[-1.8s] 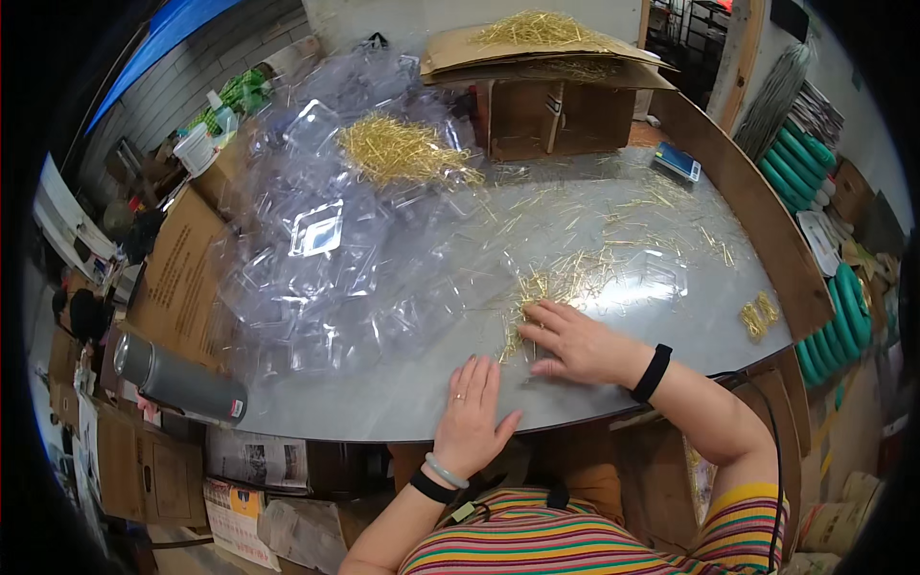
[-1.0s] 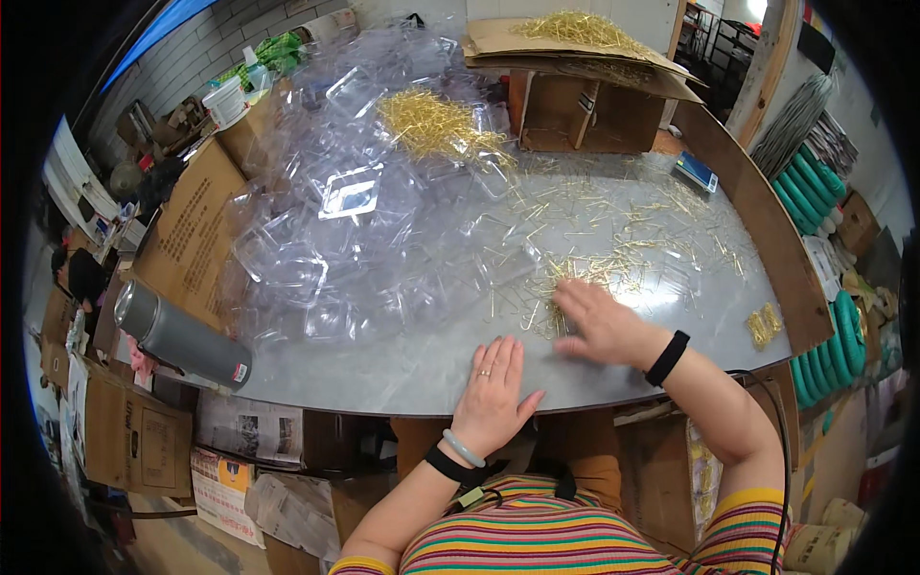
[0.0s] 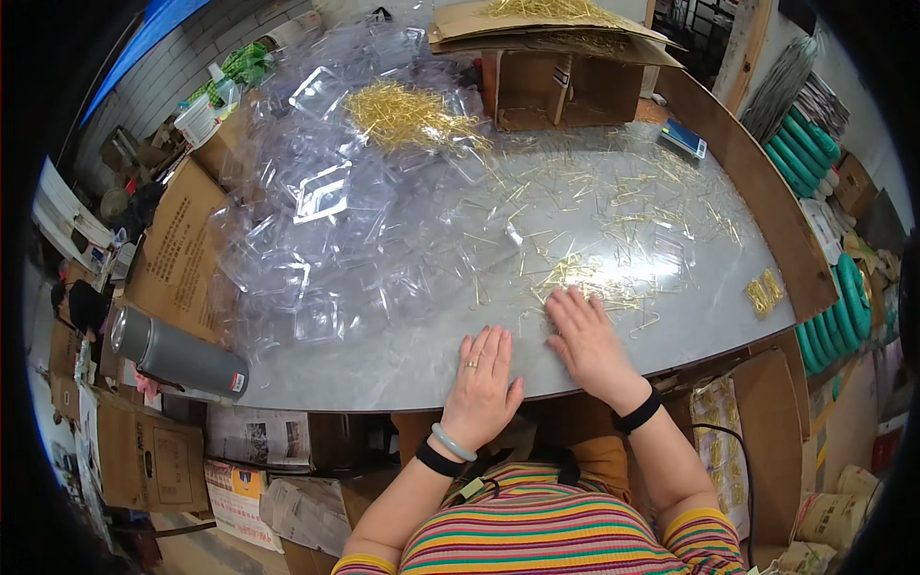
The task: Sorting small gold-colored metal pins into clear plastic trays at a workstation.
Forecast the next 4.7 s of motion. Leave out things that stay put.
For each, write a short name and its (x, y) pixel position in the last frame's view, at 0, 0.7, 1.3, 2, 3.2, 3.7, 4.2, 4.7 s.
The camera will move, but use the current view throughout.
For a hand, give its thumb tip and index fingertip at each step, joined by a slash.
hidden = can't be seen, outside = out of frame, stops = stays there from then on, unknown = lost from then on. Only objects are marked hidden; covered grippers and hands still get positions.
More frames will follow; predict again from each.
bunch of gold metal pins: (572, 280) (546, 289) (517, 299) (511, 285) (519, 289) (517, 307) (517, 314) (527, 318)
left hand: (516, 381)/(505, 332) (515, 385)/(489, 324) (500, 367)/(479, 324) (494, 399)/(458, 349) (509, 385)/(492, 340) (506, 391)/(494, 342) (505, 377)/(470, 329) (519, 372)/(513, 322)
right hand: (544, 353)/(538, 315) (533, 347)/(537, 311) (524, 379)/(521, 332) (508, 379)/(512, 326) (527, 347)/(534, 308) (515, 369)/(509, 336) (547, 366)/(544, 334) (543, 376)/(533, 351)

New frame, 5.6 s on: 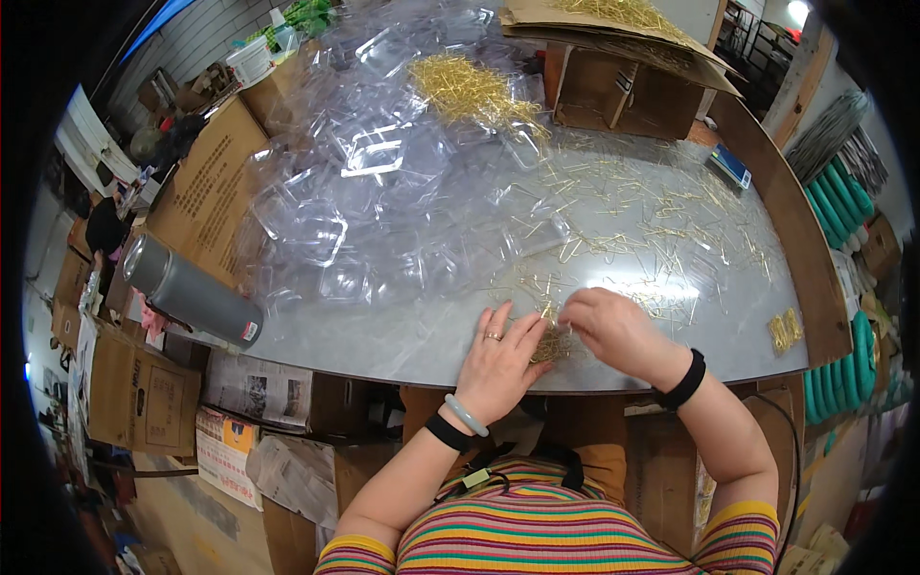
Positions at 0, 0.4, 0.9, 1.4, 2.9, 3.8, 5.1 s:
bunch of gold metal pins: (551, 335) (554, 344) (561, 346) (555, 345) (557, 346) (552, 341) (519, 328)
left hand: (546, 365)/(541, 321) (548, 365)/(547, 323) (545, 364)/(550, 334) (551, 374)/(545, 316) (541, 369)/(547, 327) (541, 368)/(537, 314) (504, 359)/(499, 319)
right hand: (587, 336)/(560, 318) (569, 322)/(574, 303) (574, 327)/(572, 307) (576, 369)/(568, 317) (591, 363)/(602, 327) (542, 379)/(570, 303) (533, 374)/(540, 330)

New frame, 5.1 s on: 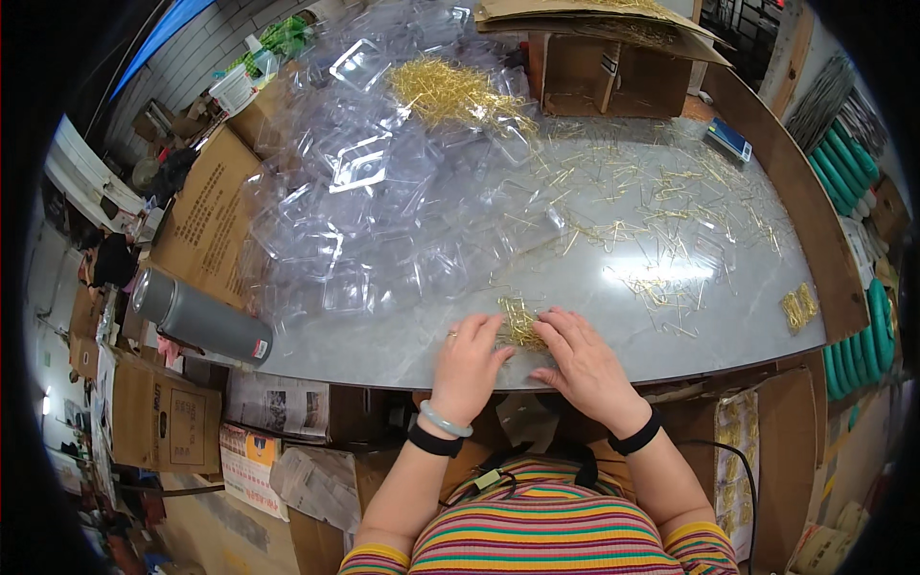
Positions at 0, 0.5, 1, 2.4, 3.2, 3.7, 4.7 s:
bunch of gold metal pins: (520, 326) (513, 341) (543, 340) (545, 346) (547, 344) (532, 344) (533, 353)
left hand: (509, 357)/(500, 318) (519, 377)/(505, 311) (527, 369)/(526, 317) (544, 371)/(517, 309) (547, 373)/(531, 297) (545, 384)/(514, 294) (530, 375)/(521, 318)
right hand: (538, 371)/(541, 327) (538, 371)/(525, 335) (562, 367)/(562, 324) (566, 370)/(568, 323) (561, 367)/(568, 307) (547, 366)/(551, 324) (555, 365)/(548, 332)

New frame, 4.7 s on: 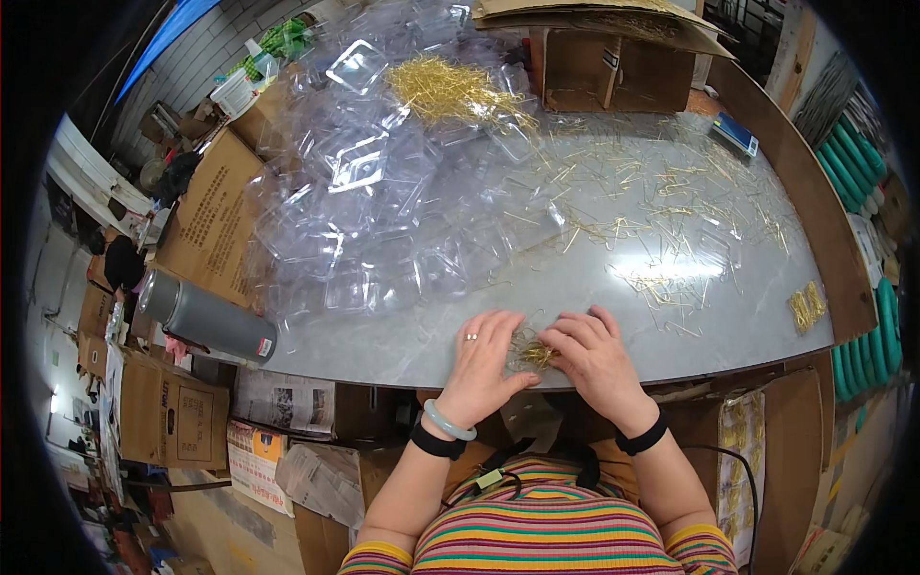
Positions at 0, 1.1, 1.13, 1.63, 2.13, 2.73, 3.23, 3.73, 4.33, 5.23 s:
bunch of gold metal pins: (533, 352) (545, 347) (544, 345) (546, 343) (552, 345) (557, 348) (556, 352) (559, 359) (556, 360) (526, 342)
left hand: (531, 374)/(521, 317) (542, 367)/(538, 317) (544, 366)/(539, 317) (546, 371)/(544, 319) (543, 365)/(544, 317) (542, 368)/(547, 322) (544, 368)/(549, 317) (554, 385)/(553, 322) (539, 370)/(548, 317) (509, 382)/(509, 305)
right hand: (556, 364)/(548, 330) (550, 384)/(561, 334) (553, 388)/(562, 345) (564, 370)/(551, 354) (579, 356)/(570, 338) (576, 339)/(562, 321) (579, 344)/(566, 331) (578, 350)/(573, 342) (577, 345)/(570, 331) (543, 365)/(539, 322)

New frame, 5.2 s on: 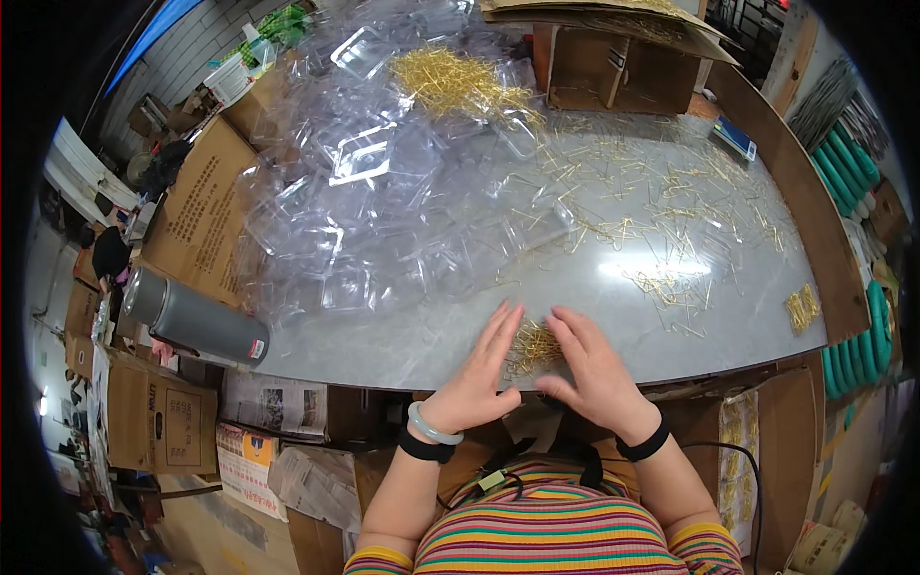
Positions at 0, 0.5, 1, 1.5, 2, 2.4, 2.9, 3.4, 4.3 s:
bunch of gold metal pins: (535, 344) (541, 342) (553, 347) (542, 345) (554, 343) (560, 352) (568, 349) (574, 344) (563, 343)
left hand: (517, 384)/(518, 306) (514, 361)/(529, 304) (537, 369)/(544, 302) (521, 369)/(515, 313) (510, 367)/(504, 298) (551, 380)/(544, 310) (547, 369)/(555, 322) (561, 363)/(553, 312) (468, 349)/(480, 329)
right hand: (552, 366)/(549, 323) (559, 363)/(552, 332) (558, 364)/(558, 327) (558, 366)/(557, 326) (558, 366)/(566, 321) (558, 374)/(561, 321) (641, 334)/(635, 289) (720, 257)/(719, 249) (569, 377)/(579, 309)

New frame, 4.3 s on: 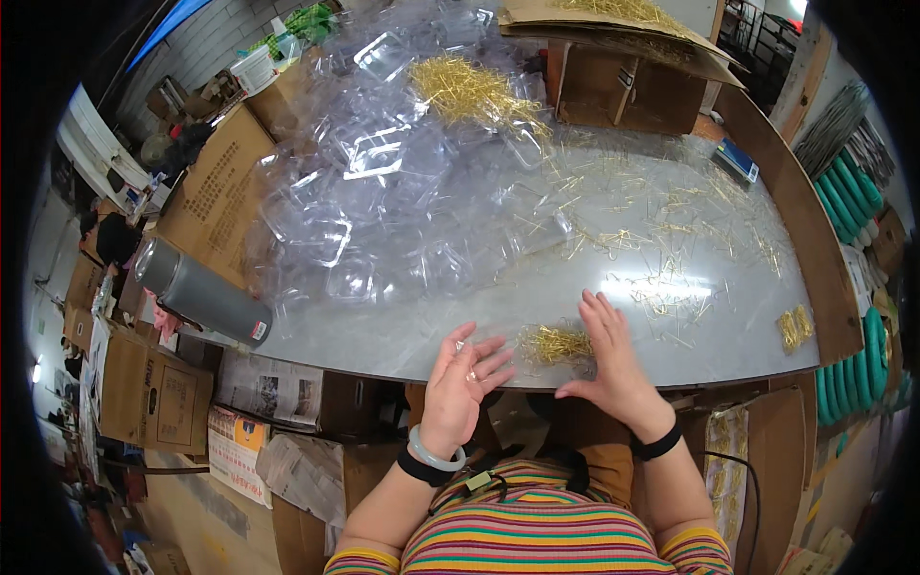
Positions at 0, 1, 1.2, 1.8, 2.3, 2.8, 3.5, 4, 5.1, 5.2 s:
bunch of gold metal pins: (555, 344) (539, 340) (520, 385) (527, 332) (539, 344) (543, 344) (550, 349) (546, 359) stops
clear plastic tray: hidden (532, 416) (522, 412) (529, 336) (539, 349) (544, 351) (551, 351) (548, 361) stops
left hand: (463, 342)/(477, 325) (514, 422)/(527, 394) (519, 426)/(531, 393) (530, 357)/(523, 314) (529, 366)/(524, 314) (526, 364)/(521, 312) (546, 379)/(542, 326) (546, 383)/(539, 347) (541, 384)/(531, 319) (538, 379)/(526, 315)
right hand: (559, 378)/(572, 311) (558, 357)/(551, 323) (548, 402)/(531, 364) (554, 350)/(543, 320) (552, 374)/(557, 361) (576, 370)/(582, 361) (574, 354)/(578, 328) (581, 354)/(587, 346) (581, 339)/(576, 317) (582, 339)/(579, 320)

